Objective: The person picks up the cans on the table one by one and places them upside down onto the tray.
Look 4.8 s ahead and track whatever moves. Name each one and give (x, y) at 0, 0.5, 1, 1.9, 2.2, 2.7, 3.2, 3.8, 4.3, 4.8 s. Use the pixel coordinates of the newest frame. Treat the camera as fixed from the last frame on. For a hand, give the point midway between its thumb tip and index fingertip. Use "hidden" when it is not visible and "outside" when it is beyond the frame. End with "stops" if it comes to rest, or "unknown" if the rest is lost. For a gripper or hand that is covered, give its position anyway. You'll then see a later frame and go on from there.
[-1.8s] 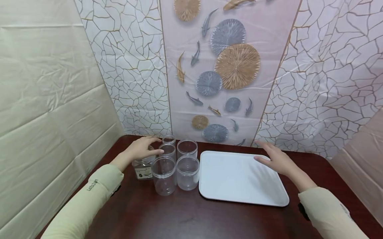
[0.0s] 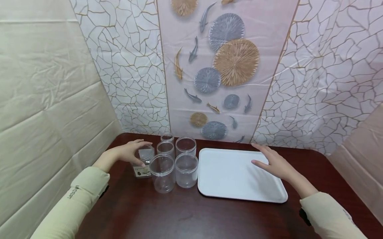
clear square jar with label: (142, 164) (142, 164) (142, 164) (138, 151) (137, 139) (141, 129) (147, 126) (154, 130) (162, 131) (171, 132)
left hand: (153, 154) (155, 153) (153, 154) (145, 144) (141, 134) (143, 126) (146, 123) (151, 127) (156, 127) (163, 127)
right hand: (255, 152) (254, 154) (253, 154) (253, 153) (252, 153) (253, 152) (252, 151) (251, 148) (252, 146) (254, 141)

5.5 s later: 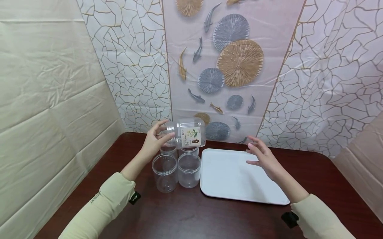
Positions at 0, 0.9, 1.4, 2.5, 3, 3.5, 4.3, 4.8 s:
clear square jar with label: (186, 133) (207, 139) (216, 141) (221, 144) (222, 146) (227, 148) (235, 151) (239, 152)
left hand: (175, 127) (195, 131) (204, 131) (208, 134) (209, 138) (207, 142) (201, 145) (196, 146)
right hand: (252, 139) (249, 136) (247, 132) (239, 133) (240, 135) (243, 135) (249, 137) (252, 138)

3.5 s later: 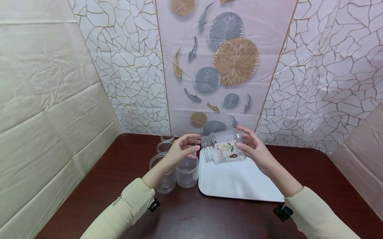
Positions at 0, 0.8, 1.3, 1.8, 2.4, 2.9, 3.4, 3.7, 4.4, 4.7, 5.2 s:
clear square jar with label: (224, 147) (232, 149) (236, 150) (239, 155) (245, 157) (251, 155) (257, 153) (260, 152) (263, 151) stops
left hand: (203, 142) (198, 145) (193, 146) (185, 148) (179, 150) (177, 155) (172, 160) (171, 161) (169, 163) stops
right hand: (239, 134) (246, 136) (249, 136) (246, 141) (251, 141) (255, 138) (258, 137) (260, 136) stops

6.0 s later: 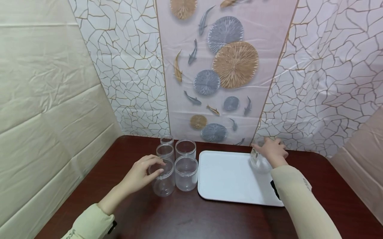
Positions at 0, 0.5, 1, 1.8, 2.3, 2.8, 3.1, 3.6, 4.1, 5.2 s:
left hand: (169, 167) (169, 167) (170, 167) (175, 170) (176, 169) (176, 169) (176, 171) (172, 172) (171, 173) (169, 175)
right hand: (262, 140) (261, 139) (255, 137) (240, 148) (235, 157) (232, 160) (232, 161) unknown

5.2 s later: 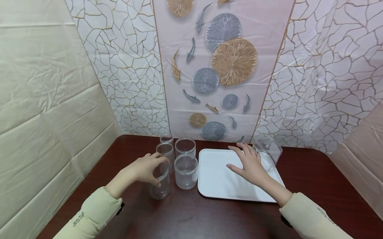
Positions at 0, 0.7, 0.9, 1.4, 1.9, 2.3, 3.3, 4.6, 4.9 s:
tall wide clear round jar: (159, 179) (160, 178) (161, 178) (166, 170) (174, 152) (182, 141) (202, 137) (211, 142) (213, 142)
left hand: (168, 173) (165, 170) (166, 169) (170, 160) (171, 145) (173, 133) (189, 132) (198, 137) (197, 137)
right hand: (231, 155) (236, 150) (237, 148) (240, 142) (241, 138) (241, 133) (236, 126) (229, 130) (231, 130)

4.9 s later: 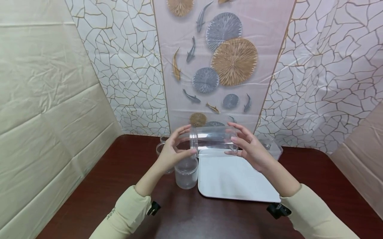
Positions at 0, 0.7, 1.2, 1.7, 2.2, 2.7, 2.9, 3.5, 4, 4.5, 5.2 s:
tall wide clear round jar: (214, 142) (217, 144) (223, 148) (227, 152) (235, 154) (243, 154) (245, 157) (254, 164) (260, 169) (266, 171) (272, 174)
left hand: (198, 137) (197, 141) (192, 145) (187, 148) (182, 149) (172, 151) (169, 152) (163, 156) (158, 157) (154, 157) (154, 160)
right hand: (232, 130) (234, 132) (239, 134) (243, 139) (250, 140) (256, 140) (256, 142) (259, 150) (264, 155) (266, 159) (268, 162)

